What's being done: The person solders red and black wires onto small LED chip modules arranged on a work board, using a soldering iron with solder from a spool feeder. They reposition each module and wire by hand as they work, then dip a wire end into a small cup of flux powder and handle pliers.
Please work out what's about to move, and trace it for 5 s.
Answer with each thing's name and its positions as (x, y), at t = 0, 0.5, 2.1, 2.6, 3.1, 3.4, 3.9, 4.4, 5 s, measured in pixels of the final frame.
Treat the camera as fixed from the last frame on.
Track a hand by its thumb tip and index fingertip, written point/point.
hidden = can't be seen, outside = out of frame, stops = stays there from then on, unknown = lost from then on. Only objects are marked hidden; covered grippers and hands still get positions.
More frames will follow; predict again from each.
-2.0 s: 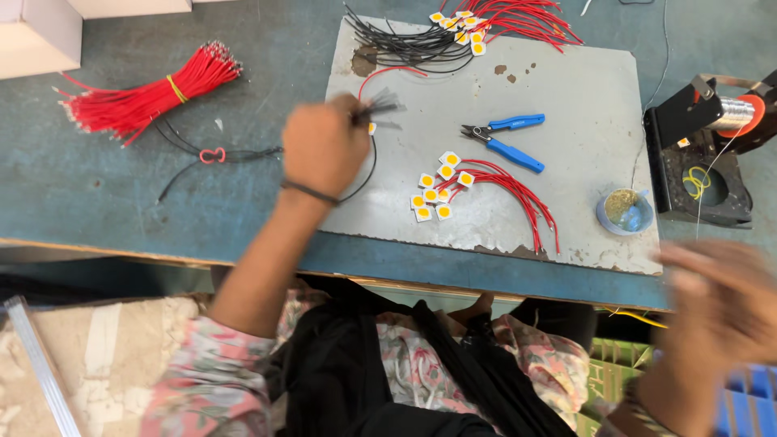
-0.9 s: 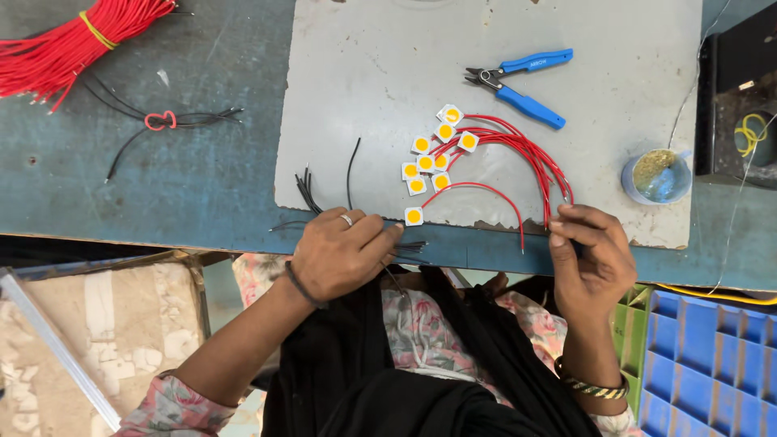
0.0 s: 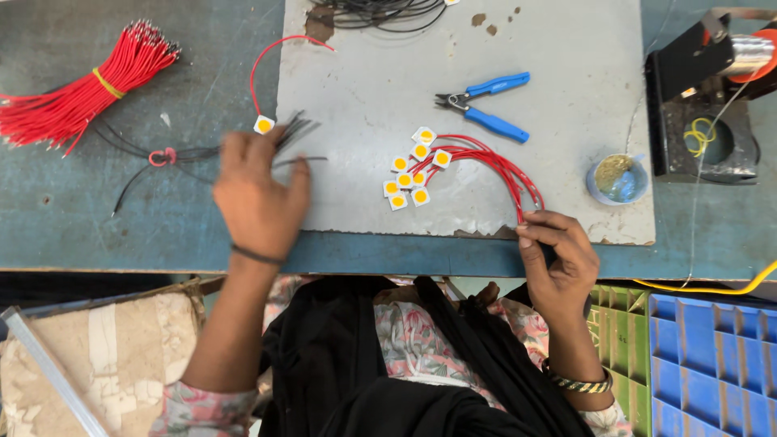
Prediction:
bunch of short black wires: (270, 151) (320, 194) hidden (293, 176) (323, 192) (353, 175) (365, 162) (214, 52) (326, 232)
bunch of LED modules with red wires: (420, 168) (420, 168) (433, 178) (429, 160) (423, 157) (431, 135) (433, 133) (425, 148) (426, 162)
left hand: (297, 160)/(283, 137) (355, 203)/(357, 175) unknown
right hand: (523, 234)/(523, 228) (508, 219)/(506, 209) (397, 195)/(394, 182) (401, 204)/(393, 178) (401, 189)/(402, 174) (396, 178)/(398, 163) (398, 157)/(392, 142) (401, 184)/(388, 169) (401, 207)/(398, 200)

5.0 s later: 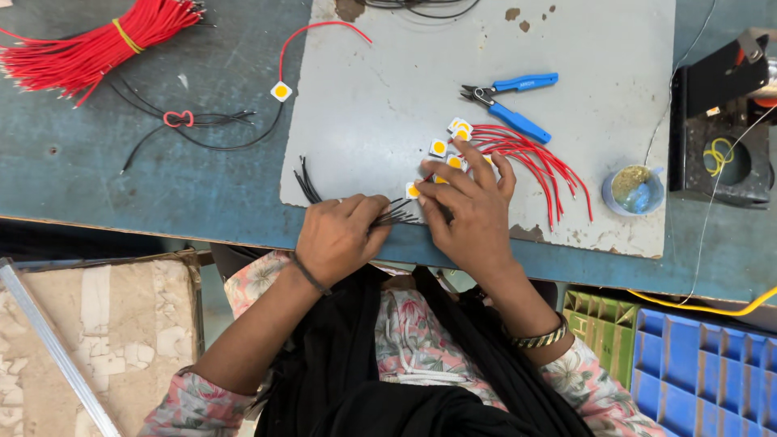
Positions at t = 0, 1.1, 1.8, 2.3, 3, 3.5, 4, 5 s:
bunch of short black wires: (344, 215) (358, 233) (355, 229) (348, 226) (343, 223) (340, 224) (341, 226) (346, 228)
LED module with wire leads: (414, 191) (415, 211) (416, 209) (406, 212) (406, 210) (402, 211) (404, 212) (412, 213)
yellow and blue soldering iron: outside outside outside outside outside (774, 249) outside outside
left hand: (383, 223)/(381, 206) (399, 255)/(393, 233) (406, 250)/(394, 232) (394, 249)/(387, 235) (395, 243)/(383, 232) (391, 245)/(382, 233) (393, 243)/(383, 234) (399, 249)/(388, 237)
right hand: (422, 199)/(420, 190) (489, 223)/(488, 209) outside outside outside (773, 275)/outside outside outside

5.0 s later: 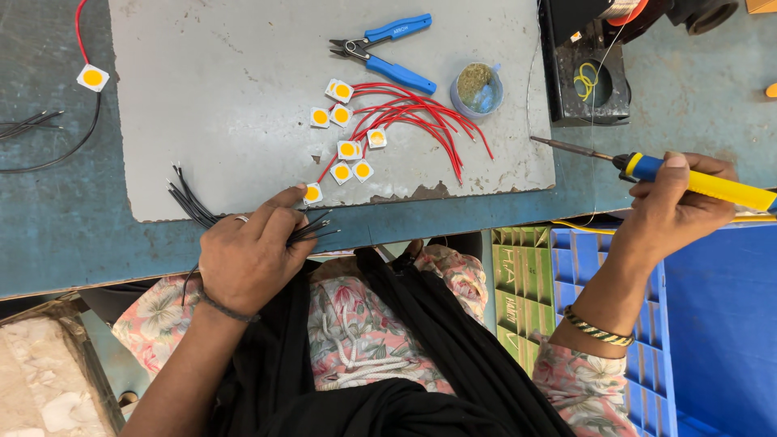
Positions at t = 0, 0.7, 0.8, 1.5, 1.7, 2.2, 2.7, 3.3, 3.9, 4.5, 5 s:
yellow and blue soldering iron: (649, 169) (646, 176) (645, 178) (638, 184) (640, 183) (638, 182) (633, 189) (612, 215) (611, 224) (607, 231) (638, 213)
right hand: (676, 161)/(672, 168) (674, 170)/(668, 175) (672, 171)/(667, 177) (666, 176)/(664, 183) (669, 175)/(665, 181) (665, 174)/(662, 180) (660, 182)/(659, 191) (619, 212)/(637, 208) (611, 224)/(630, 218) (611, 234)/(630, 230) (670, 206)/(637, 218)

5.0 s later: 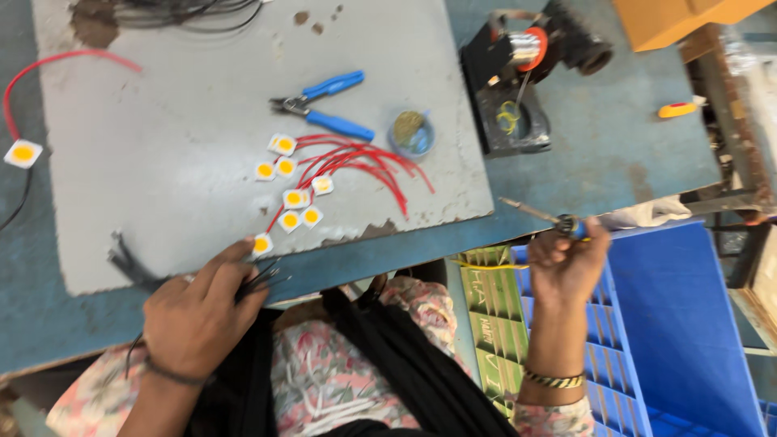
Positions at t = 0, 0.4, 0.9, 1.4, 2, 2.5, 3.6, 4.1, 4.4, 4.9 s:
bunch of short black wires: (185, 289) (186, 286) (190, 285) (191, 282) (187, 268) (186, 268) (214, 280) (223, 277) stops
LED module with wire leads: (261, 245) (260, 245) (262, 244) (263, 242) (262, 231) (261, 229) (276, 237) (284, 232) stops
yellow and blue soldering iron: (571, 227) (550, 224) (559, 212) (553, 216) (560, 217) (517, 202) (439, 201) (398, 200) (399, 203) (408, 198)
left hand: (260, 282)/(242, 276) (258, 282)/(239, 276) (260, 278)/(243, 274) (264, 280)/(244, 270) (261, 260)/(250, 241) (257, 259)/(243, 247) (278, 280)/(258, 267) (289, 284)/(268, 261) stops
right hand: (595, 218)/(570, 232) (571, 215)/(553, 229) (592, 213)/(567, 220) (578, 211)/(556, 224) (590, 227)/(568, 202) (543, 214)/(524, 182) (447, 191)/(442, 189) (391, 193)/(392, 188) (391, 199)/(393, 192) (408, 193)/(407, 184)

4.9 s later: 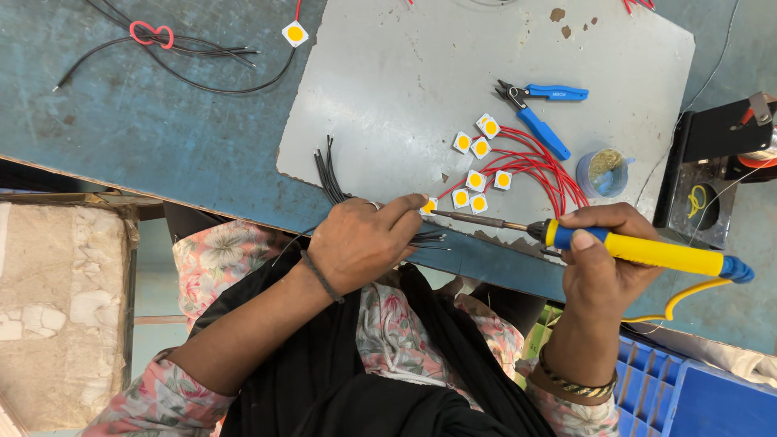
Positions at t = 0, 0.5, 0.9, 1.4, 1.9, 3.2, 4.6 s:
bunch of short black wires: (362, 216) (365, 216) (366, 216) (367, 216) (367, 216) (363, 219) (345, 216)
yellow and blue soldering iron: (573, 237) (564, 237) (562, 239) (583, 239) (566, 237) (568, 243) (653, 277)
right hand: (582, 234)/(576, 223) (569, 231)/(565, 222) (563, 237)/(562, 227) (589, 237)/(587, 224) (572, 233)/(569, 224) (575, 240)/(571, 230) (678, 367)/(699, 308)

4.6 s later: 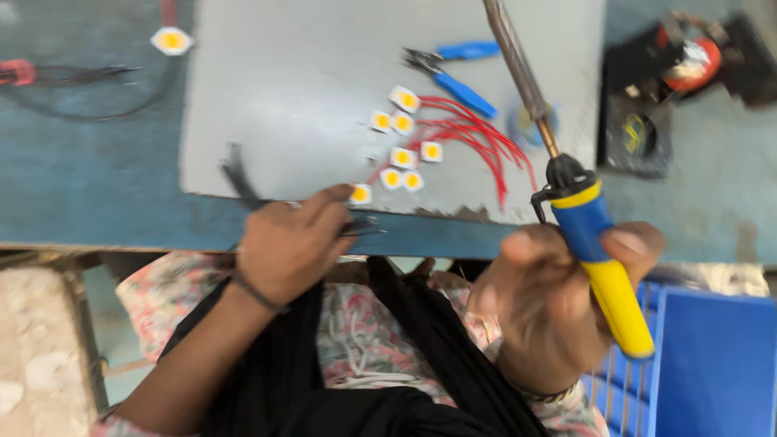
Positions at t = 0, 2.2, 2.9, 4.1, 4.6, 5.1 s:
bunch of short black wires: (285, 218) hidden (275, 162) (288, 217) (292, 216) (295, 215)
LED module with wire leads: (361, 193) hidden (301, 59) stops
LED module with red wire: (391, 178) (391, 178) (390, 178) (366, 188) stops
bunch of LED modules with red wires: (404, 141) (404, 141) (396, 118) (407, 136) stops
yellow and blue soldering iron: (579, 216) (609, 173) (412, 122) (415, 180) (475, 191) (521, 218)
right hand: (613, 301)/(625, 237) (578, 230)/(597, 178) (392, 183)/(392, 142) (396, 216)/(389, 197) (460, 223)/(471, 181) (548, 211)/(541, 202)

